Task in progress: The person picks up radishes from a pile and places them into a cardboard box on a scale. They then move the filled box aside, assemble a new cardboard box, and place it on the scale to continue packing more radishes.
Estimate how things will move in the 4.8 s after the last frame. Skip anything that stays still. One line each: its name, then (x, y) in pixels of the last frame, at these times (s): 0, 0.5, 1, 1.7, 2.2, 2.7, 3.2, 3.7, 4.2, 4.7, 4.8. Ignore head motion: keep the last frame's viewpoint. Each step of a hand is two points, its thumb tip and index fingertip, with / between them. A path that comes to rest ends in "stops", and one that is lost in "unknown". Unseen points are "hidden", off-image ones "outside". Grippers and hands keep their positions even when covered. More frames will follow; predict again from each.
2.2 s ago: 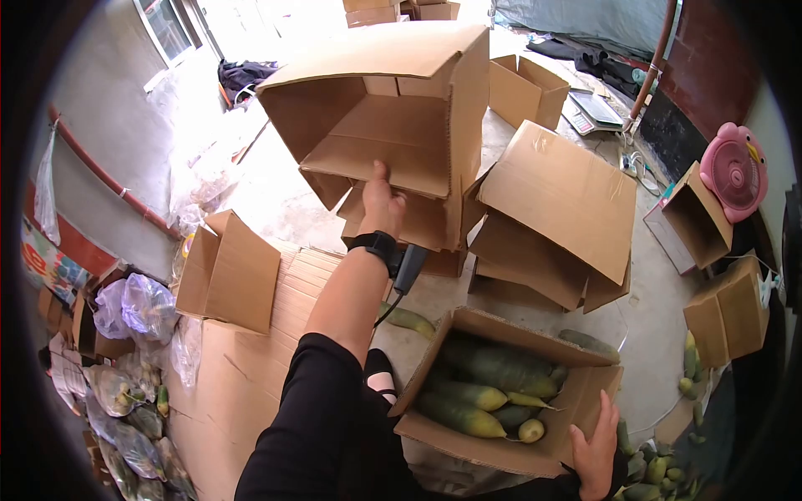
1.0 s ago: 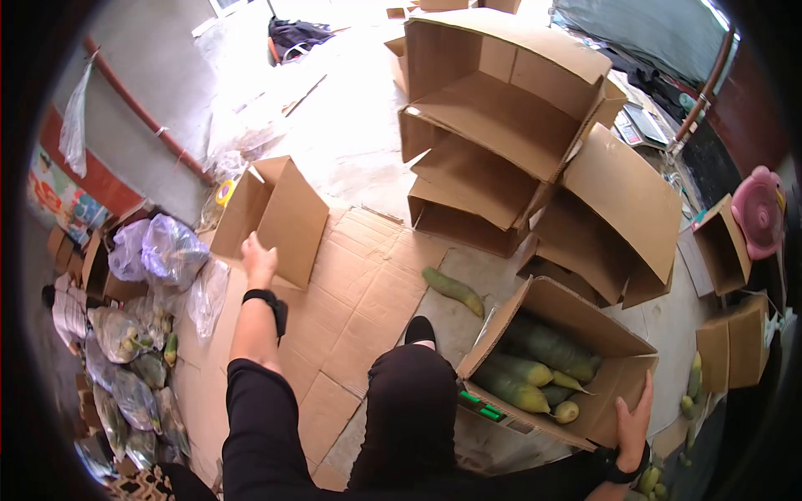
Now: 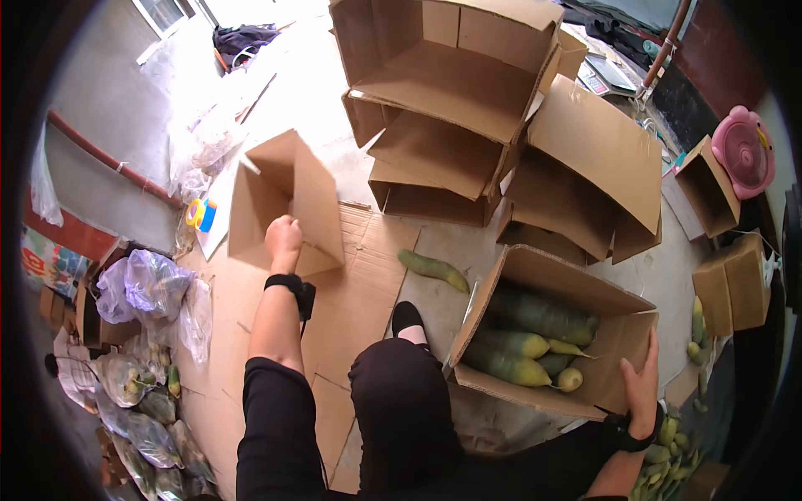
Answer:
cardboard box full of radishes: (551, 336) (551, 336) (557, 339) (535, 312) (373, 281) (273, 415) (293, 458) (301, 455) (301, 463) (325, 460) (325, 460)
open brown cardboard box: (286, 207) (317, 176) stops
left hand: (293, 222)/(291, 225) (368, 221)/(360, 205) (509, 321)/(469, 309) (437, 272)/(427, 273) (268, 267)/(263, 269) (215, 407)/(212, 410) (244, 458)/(241, 460) (245, 458)/(239, 458) (226, 425)/(224, 418) (325, 230)/(309, 207) (338, 206)/(319, 183)
right hand: (628, 364)/(654, 327) (629, 363)/(656, 326) (636, 367)/(638, 357) (636, 333)/(630, 341) (517, 271)/(523, 278) (343, 412)/(361, 409) (328, 460)/(346, 467) (335, 412)/(346, 420) (542, 340)/(541, 346) (546, 364)/(547, 353) (548, 365)/(550, 353)

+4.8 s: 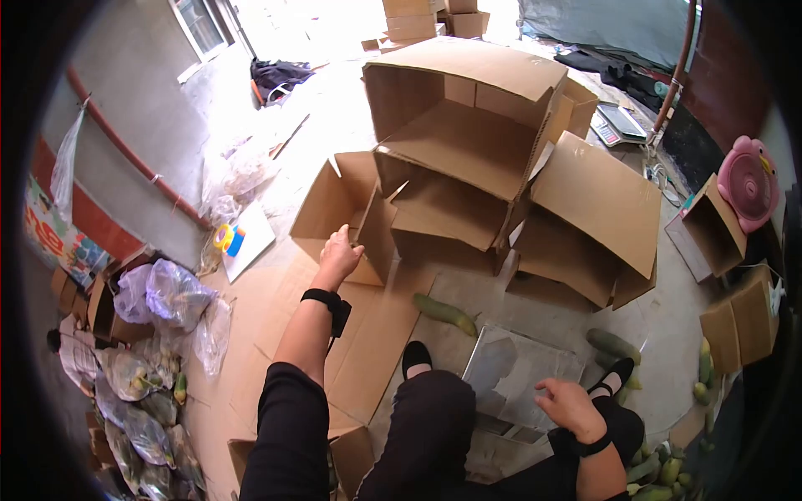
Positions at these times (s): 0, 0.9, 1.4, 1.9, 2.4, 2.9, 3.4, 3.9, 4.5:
open brown cardboard box: (343, 218) (321, 317) (320, 335) (325, 255) (506, 341) (551, 366) (545, 371) (557, 375) (557, 375)
left hand: (361, 249)/(346, 227) (335, 364)/(326, 361) (322, 358)/(317, 349) (268, 390)/(266, 380) (437, 456)/(472, 442) (531, 435)/(541, 428) (539, 448)/(545, 441) stops
right hand: (539, 399)/(541, 389) (539, 401)/(541, 388) (547, 406)/(551, 392) (563, 401)/(565, 386) (628, 379)/(627, 369) (657, 384)/(657, 375) (649, 395)/(654, 387) (689, 432)/(690, 425) (578, 479)/(581, 477)

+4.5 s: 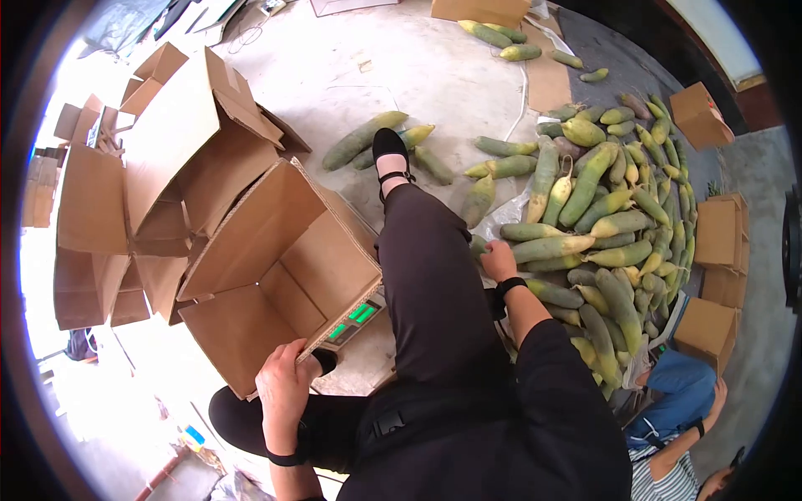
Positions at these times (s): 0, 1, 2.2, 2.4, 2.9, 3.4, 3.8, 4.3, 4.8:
short green radish: (477, 248) hidden (266, 295) (269, 318) (281, 301) (294, 284) (305, 271) stops
left hand: (303, 361)/(301, 344) (295, 362)/(295, 347) (261, 352)/(242, 317) (271, 346)/(255, 319) (262, 337)/(259, 321) stops
right hand: (484, 254)/(487, 248) (478, 239)/(492, 223) (274, 313)/(279, 268) (281, 324)/(272, 291) (290, 332)/(284, 314) (298, 343)/(290, 327) (525, 207)/(528, 189) (625, 289)/(627, 277) (630, 282)/(636, 262)

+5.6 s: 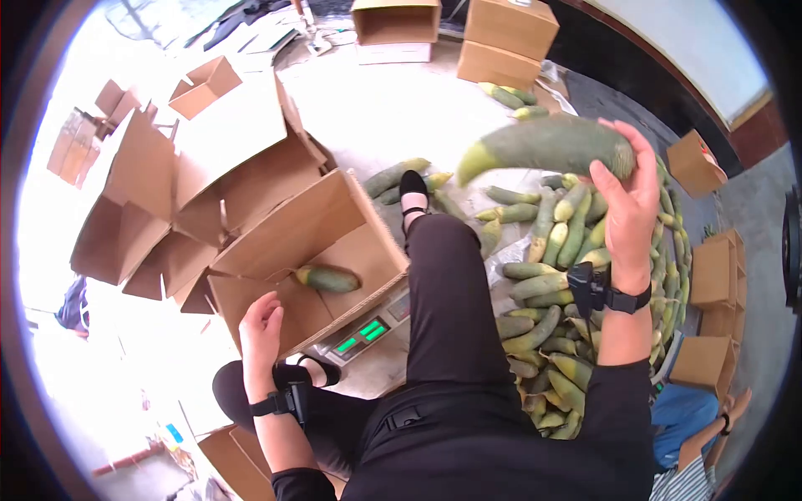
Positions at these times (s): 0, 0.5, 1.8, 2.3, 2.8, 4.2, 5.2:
large curved dark green radish: (549, 145) (306, 260) (337, 300) stops
long pale green radish: (541, 286) (541, 286) (541, 286) (547, 285) (546, 285) (405, 166) (323, 270)
left hand: (276, 312)/(271, 297) (284, 317)/(266, 287) (285, 316)/(279, 300) (289, 315)/(284, 299) (292, 316)/(286, 301) (278, 308)/(267, 287) (297, 326)/(290, 314)
right hand: (597, 166)/(616, 128) (330, 242)/(334, 209) (486, 192)/(482, 186) (521, 288)/(526, 293) (523, 277)/(520, 282) (434, 194)/(425, 194) (333, 257)/(330, 246)

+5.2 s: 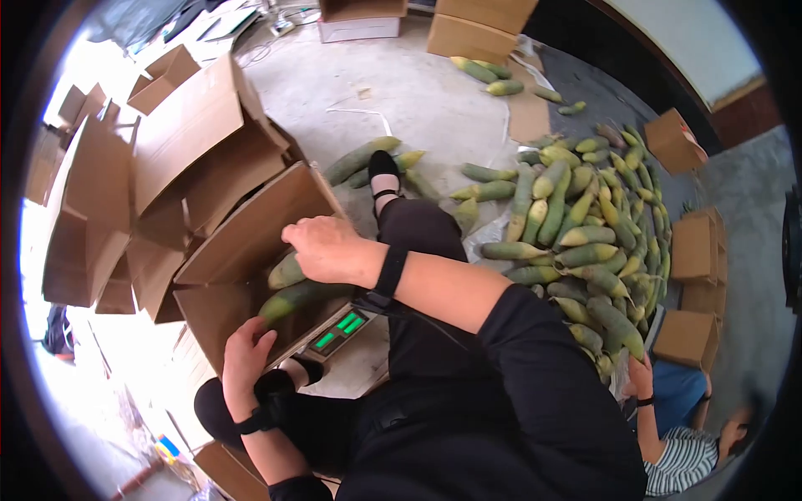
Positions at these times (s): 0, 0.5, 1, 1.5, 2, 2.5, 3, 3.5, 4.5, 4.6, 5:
long pale green radish: (293, 267) (306, 253) stops
green radish with pale tapered tip: (599, 279) (599, 279) (607, 278) (605, 278) (568, 255) (406, 167) (277, 297) (282, 293) stops
slender curved yellow-green radish: hidden hidden (525, 310) (525, 310) (525, 310) (525, 310) (525, 310) (525, 310) (525, 310) (525, 310) (520, 289)
left hand: (271, 335)/(262, 322) (238, 326)/(231, 314) (214, 329)/(184, 316) (213, 331)/(184, 319) (215, 331)/(183, 318) stops
right hand: (301, 258)/(298, 245) (443, 165)/(438, 158) (587, 263)/(586, 274) (598, 265)/(587, 268) (567, 251)/(554, 256) (462, 189)/(443, 163) (291, 301)/(295, 284) (297, 290)/(287, 276) (500, 330)/(497, 327) (503, 334)/(498, 329) (516, 300)/(519, 285)

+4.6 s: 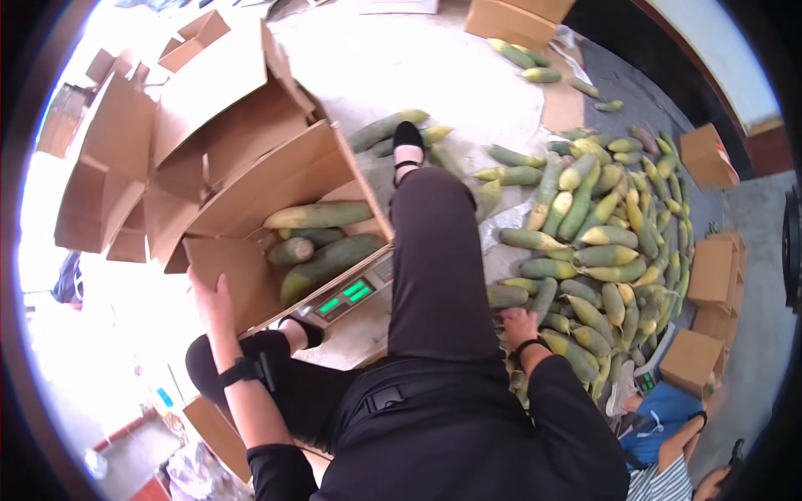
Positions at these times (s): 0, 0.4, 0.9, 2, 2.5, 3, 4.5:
slender curved yellow-green radish: (543, 299) (533, 279) (547, 139) (333, 260) stops
thick light green radish: (505, 296) (505, 296) (505, 296) (505, 296) hidden hidden (307, 246)
right hand: (509, 325)/(506, 319) (527, 290)/(533, 275) (573, 152)/(580, 108) (505, 164)/(505, 156) (491, 256)/(492, 241) (473, 265)/(474, 261) (334, 248)/(313, 229)

